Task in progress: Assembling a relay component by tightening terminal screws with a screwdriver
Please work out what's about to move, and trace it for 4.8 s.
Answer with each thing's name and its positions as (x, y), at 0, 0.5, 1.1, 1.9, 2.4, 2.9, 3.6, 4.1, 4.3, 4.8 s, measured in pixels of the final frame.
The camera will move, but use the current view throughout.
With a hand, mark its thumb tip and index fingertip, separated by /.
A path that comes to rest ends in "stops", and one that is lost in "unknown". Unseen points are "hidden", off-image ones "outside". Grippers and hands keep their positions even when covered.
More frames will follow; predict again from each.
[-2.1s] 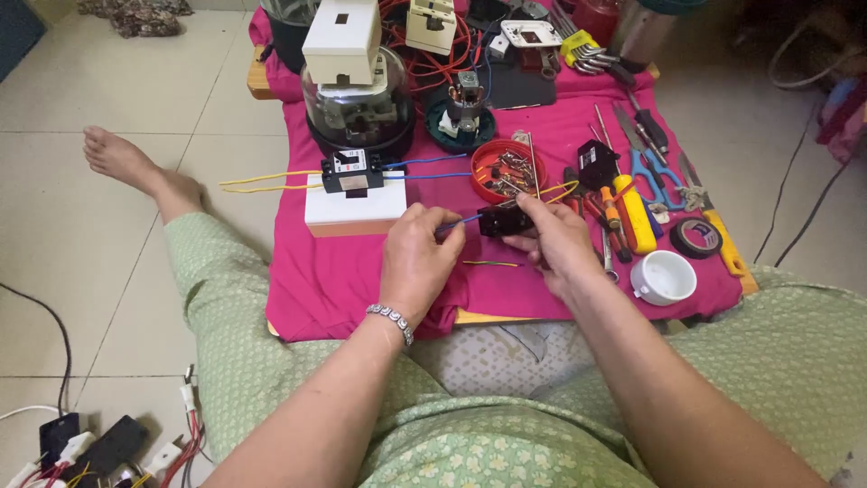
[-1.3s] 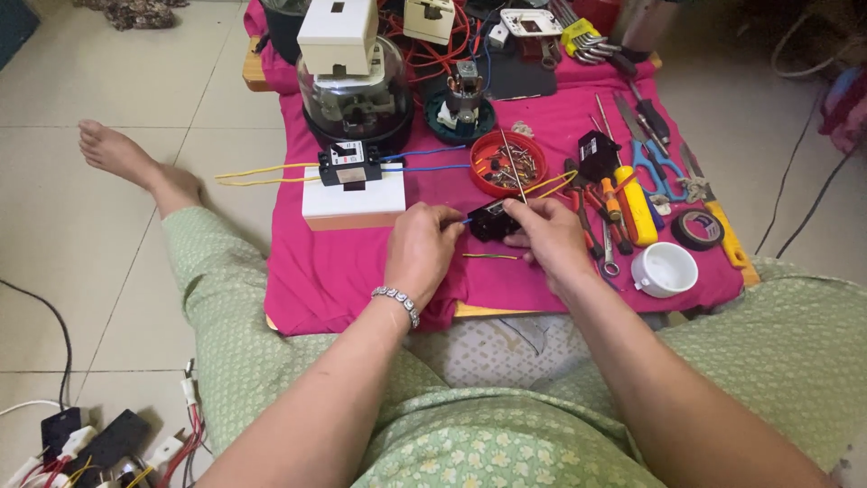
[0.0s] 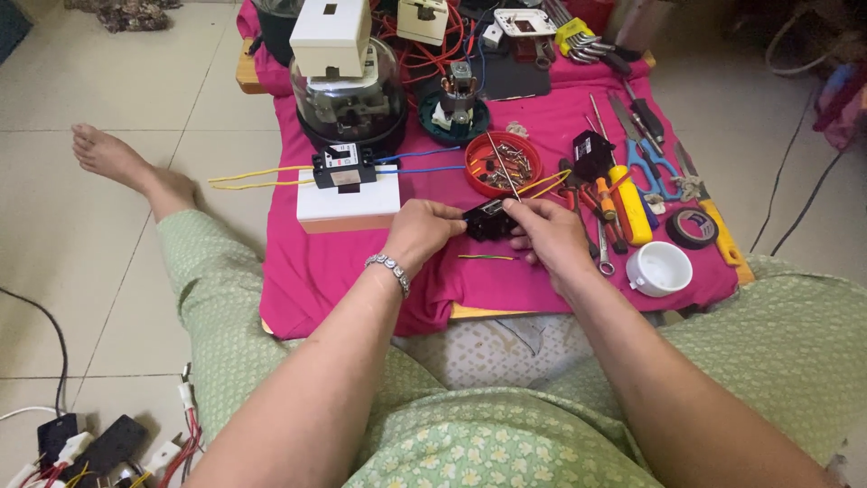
long red-handled screwdriver: (515, 192) (546, 221) (551, 279) stops
right hand: (507, 205)/(516, 207) (558, 257)/(560, 234) (578, 315)/(568, 293) (588, 298)/(570, 297) (585, 293)/(570, 295) (575, 312)/(575, 289) (577, 309)/(568, 290) (586, 310)/(582, 295) (586, 299)/(571, 304) (586, 317)/(581, 294)

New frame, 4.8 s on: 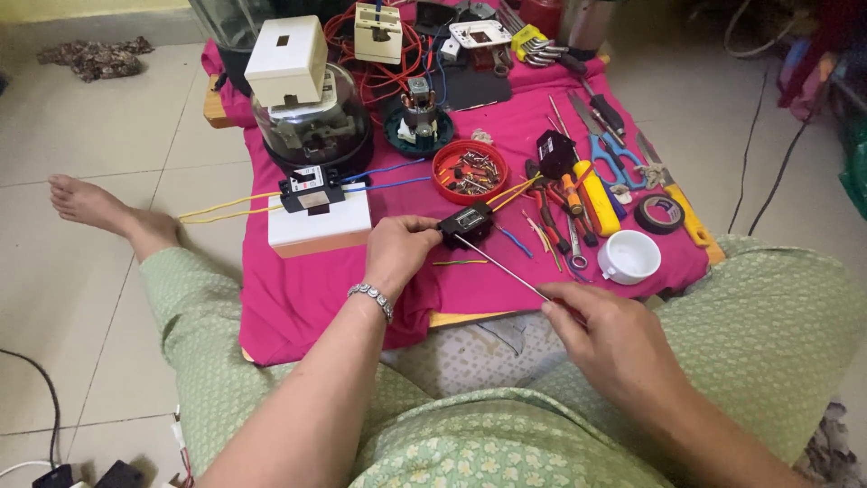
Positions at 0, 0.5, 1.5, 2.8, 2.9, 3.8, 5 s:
right hand: (553, 315)/(548, 292) (544, 309)/(526, 309) (534, 320)/(529, 300) (539, 318)/(521, 303) (547, 310)/(536, 314) (551, 305)/(533, 304) (551, 303)/(525, 297)

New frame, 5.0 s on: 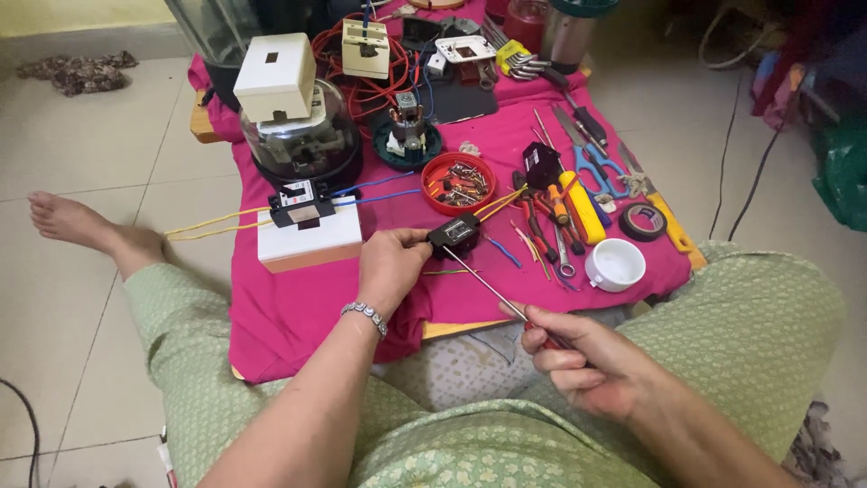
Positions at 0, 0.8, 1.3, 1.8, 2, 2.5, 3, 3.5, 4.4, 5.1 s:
long red-handled screwdriver: (505, 301) (509, 226) (493, 216) (488, 212) (486, 193) (470, 197) (484, 198) stops
short yellow-green wire: (448, 272) (448, 272) (448, 272) (450, 266) (431, 244) (413, 246) (417, 261) (417, 261) (422, 259) (426, 258)
left hand: (422, 251)/(426, 236) (419, 244)/(426, 235) (417, 247)/(420, 242) (436, 275)/(435, 267) (422, 263)/(425, 238) (404, 261)/(411, 256) (404, 271)/(411, 265) (405, 269)/(411, 267) (411, 265)/(411, 267) (415, 264)/(415, 268)
right hand: (538, 312)/(512, 306) (496, 260)/(507, 259) (480, 263)/(486, 247) (479, 256)/(487, 245) (468, 239)/(485, 231) (434, 242)/(471, 229) (444, 239)/(479, 229) stops

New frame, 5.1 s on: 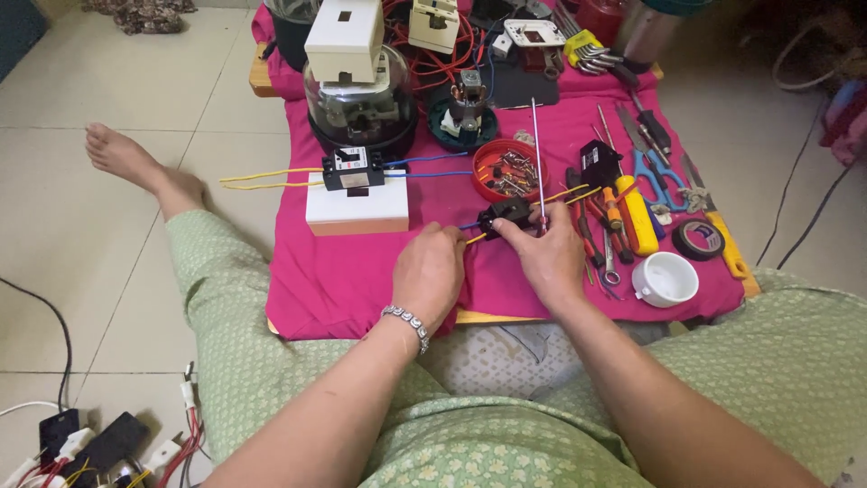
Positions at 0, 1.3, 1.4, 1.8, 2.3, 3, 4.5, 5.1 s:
long red-handled screwdriver: (540, 188) (537, 175) (541, 175) (541, 187) (539, 191) (544, 191) (559, 298) (555, 302)
short blue wire: (465, 228) hidden hidden hidden (471, 223) (477, 222) stops
left hand: (461, 245)/(459, 248) (470, 237)/(463, 231) (468, 234)/(462, 231) (468, 236)/(466, 231) (464, 232)/(471, 213) (476, 236)/(483, 208) (475, 227)/(484, 208) (476, 228)/(484, 208)
right hand: (496, 227)/(528, 224) (496, 207)/(529, 206) (502, 209)/(531, 209) (508, 231)/(530, 222) (512, 239)/(530, 226) (516, 241)/(535, 227) (575, 331)/(573, 308) (574, 322)/(563, 321)

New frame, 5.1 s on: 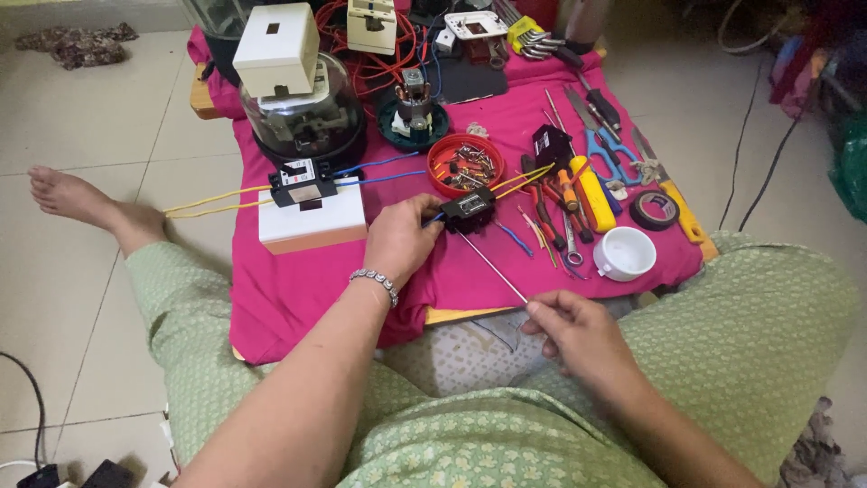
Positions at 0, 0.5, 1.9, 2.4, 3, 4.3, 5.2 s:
right hand: (535, 308)/(526, 309) (534, 307)/(521, 316) (537, 307)/(528, 310) (531, 313)/(528, 304) (526, 316)/(521, 301) (524, 324)/(520, 301) (529, 315)/(521, 292)

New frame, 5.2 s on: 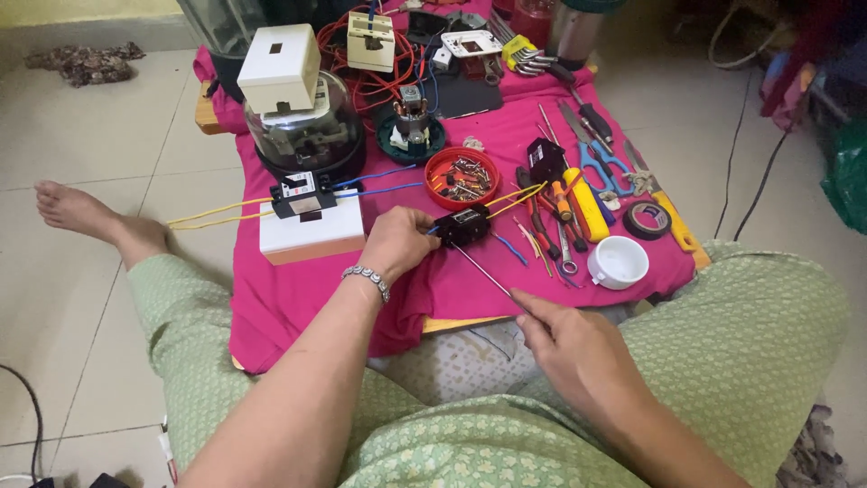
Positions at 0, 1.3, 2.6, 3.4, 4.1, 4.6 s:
black relay with yellow leads: (462, 225) (462, 223) (462, 226) (464, 206) (496, 237) (491, 241)
long red-handled screwdriver: (511, 296) (508, 301) (508, 302) (541, 200) (541, 216) (533, 216)
short blue wire: (429, 232) (430, 230) (430, 233) (435, 235) (459, 257) hidden
short yellow-green wire: hidden hidden hidden (427, 264) (454, 278) hidden
left hand: (431, 245)/(432, 231) (430, 243)/(431, 228) (430, 245)/(430, 231) (451, 239)/(443, 232) (469, 277)/(459, 251) (505, 280)/(476, 221)
right hand: (525, 321)/(518, 299) (520, 321)/(509, 302) (525, 309)/(500, 296) (515, 246)/(527, 241) (508, 226)/(526, 236) (501, 240)/(520, 247)

